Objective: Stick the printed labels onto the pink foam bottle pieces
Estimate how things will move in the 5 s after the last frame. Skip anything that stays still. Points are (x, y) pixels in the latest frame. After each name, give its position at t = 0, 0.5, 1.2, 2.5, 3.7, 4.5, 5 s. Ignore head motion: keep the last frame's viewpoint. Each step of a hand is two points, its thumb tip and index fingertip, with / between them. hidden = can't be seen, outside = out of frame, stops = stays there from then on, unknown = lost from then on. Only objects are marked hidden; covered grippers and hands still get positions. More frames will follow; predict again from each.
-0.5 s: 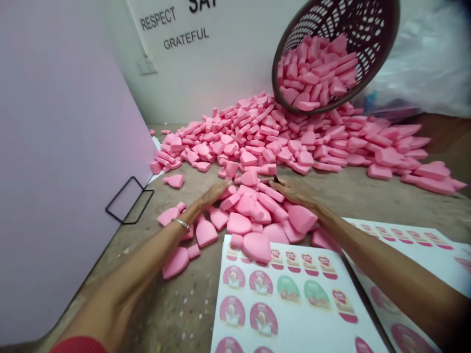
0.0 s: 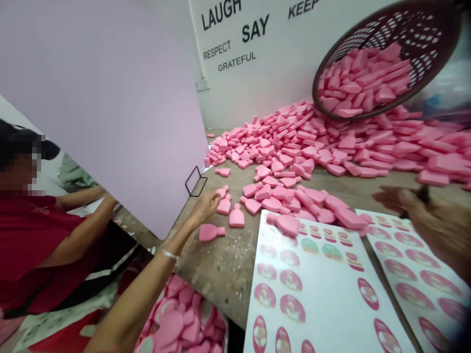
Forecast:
black tweezers: (419, 197) (428, 330) (373, 267) (384, 272) (380, 287) (312, 232) (316, 277)
pink foam bottle: (210, 232) (239, 239) (300, 253) (305, 252) (318, 269) (239, 260) (220, 244)
pink foam bottle: (286, 225) (286, 225) (286, 225) (286, 225) (286, 225) (288, 231) (283, 261)
right hand: (392, 190)/(376, 189) (404, 314)/(386, 292) (366, 265)/(365, 271) (366, 263)/(374, 269) (357, 279)/(346, 270) (300, 248)/(307, 224) (307, 277)/(307, 263)

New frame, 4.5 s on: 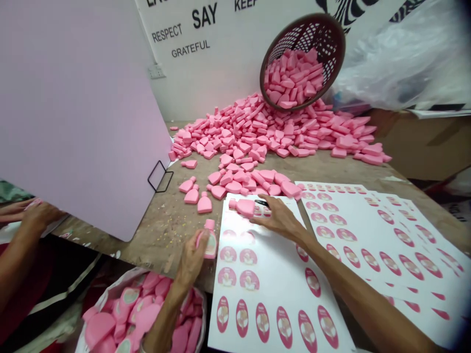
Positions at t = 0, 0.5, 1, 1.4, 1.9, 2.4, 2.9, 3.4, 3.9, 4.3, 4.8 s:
black tweezers: (262, 204) (263, 236) (277, 219) (279, 219) (278, 219) (279, 219) (291, 219) (281, 228) (281, 228) (283, 215) (299, 188)
pink foam bottle: (208, 241) (189, 231) stops
pink foam bottle: (245, 207) (240, 231) (252, 224) (253, 225) (252, 224) (252, 225) (249, 225) (254, 228) (255, 228) (256, 232) (208, 234)
left hand: (212, 232)/(216, 240) (240, 222)/(242, 226) (259, 215)/(257, 220) (259, 216)/(257, 221) (259, 216)/(257, 221) (259, 216)/(256, 220) (238, 210)/(254, 216) (240, 212)/(261, 220) (243, 213)/(265, 223) (271, 239)/(265, 226) (212, 227)/(208, 222)
right hand: (254, 219)/(259, 198) (257, 238)/(258, 228) (274, 218)/(274, 220) (275, 218)/(276, 221) (274, 219)/(275, 220) (270, 220)/(277, 221) (276, 215)/(274, 212) (266, 225)/(262, 221) (265, 226)/(261, 222) (262, 225)/(269, 206) (289, 191)/(300, 187)

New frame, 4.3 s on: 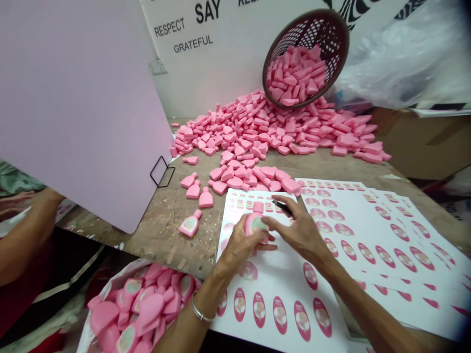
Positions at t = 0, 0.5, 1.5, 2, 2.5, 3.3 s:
black tweezers: (283, 207) (298, 182) (316, 236) (404, 230) (396, 219) (318, 267)
pink foam bottle: (256, 224) (209, 227) stops
pink foam bottle: hidden (289, 185) (249, 230) (250, 235) (253, 239) (288, 270)
white sheet of printed labels: (274, 267) (274, 267) (278, 267) (373, 273) (370, 235) (363, 236)
left hand: (271, 229)/(265, 218) (213, 219)/(209, 214) (257, 226)/(253, 229) (260, 229)/(257, 232) (264, 232)/(260, 234) (298, 262)/(293, 260)
right hand: (262, 217)/(269, 199) (288, 186)/(299, 182) (305, 235)/(317, 234) (386, 225)/(381, 231) (390, 216)/(386, 220) (315, 264)/(314, 267)

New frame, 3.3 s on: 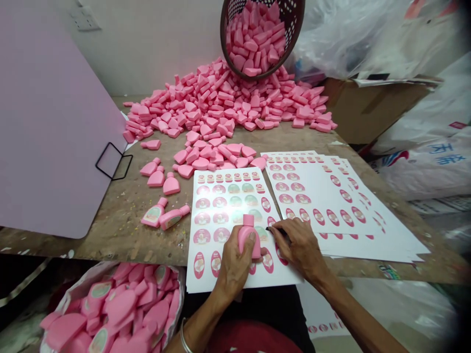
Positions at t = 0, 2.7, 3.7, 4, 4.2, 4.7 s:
black tweezers: (276, 230) (266, 235) (262, 233) (263, 234) (263, 234) (261, 216)
pink foam bottle: (249, 239) (242, 235) (239, 233) (240, 234) stops
left hand: (256, 231)/(254, 229) (237, 228)/(245, 225) (223, 221)/(247, 225) (224, 221)/(249, 227) (225, 221)/(247, 226) (259, 255)/(250, 229)
right hand: (273, 229)/(273, 231) (253, 236)/(253, 225) (255, 234)/(251, 228) (255, 234)/(252, 230) (255, 233)/(252, 229) (244, 233)/(252, 209)

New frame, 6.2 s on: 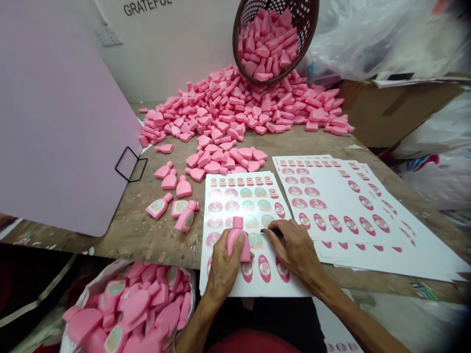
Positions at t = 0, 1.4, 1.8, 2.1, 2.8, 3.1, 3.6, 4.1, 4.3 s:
black tweezers: (272, 231) (268, 238) (267, 237) (266, 236) (264, 220) (269, 162) (256, 186) (267, 214) (267, 214)
pink foam bottle: (238, 241) (239, 241) (239, 240) (224, 234) (197, 224) (188, 220) (184, 222) stops
pink foam bottle: hidden hidden hidden hidden (250, 165) (254, 163) (243, 194) (236, 226) (237, 226)
left hand: (244, 232)/(244, 238) (218, 225)/(245, 225) (217, 224)/(245, 224) unknown
right hand: (268, 230)/(269, 230) (251, 237)/(248, 233) (251, 236)/(247, 231) (252, 235)/(248, 231) (253, 237)/(256, 205) (267, 166)/(265, 162) (258, 182)/(249, 179) (265, 217)/(265, 216) (263, 214)/(264, 215)

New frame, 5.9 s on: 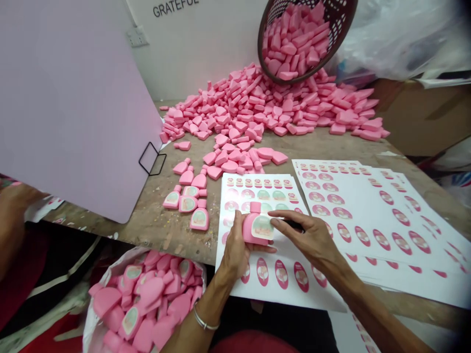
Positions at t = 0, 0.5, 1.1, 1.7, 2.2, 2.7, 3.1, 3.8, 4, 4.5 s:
black tweezers: (289, 223) (285, 226) (284, 224) (285, 216) (290, 151) (285, 216) (304, 219) (306, 220) (308, 221) (306, 224)
pink foam bottle: (258, 227) (254, 229) (257, 228) (258, 229) (197, 216) (191, 240) stops
pink foam bottle: (279, 158) (279, 158) (279, 158) (279, 158) (281, 155) (265, 209) (276, 226) stops
left hand: (239, 209)/(262, 215) (234, 211)/(263, 217) (259, 223)/(265, 219) (259, 226)/(265, 224) (200, 206)/(195, 202) (270, 206)/(269, 205) (290, 220)/(282, 222) stops
right hand: (273, 220)/(271, 215) (266, 224)/(263, 221) (267, 222)/(269, 214) (266, 235)/(271, 207) (278, 156)/(290, 152) (276, 218)/(277, 207) (302, 218)/(301, 219) (302, 218)/(300, 220) (300, 219)/(301, 223) (298, 221)/(302, 222)

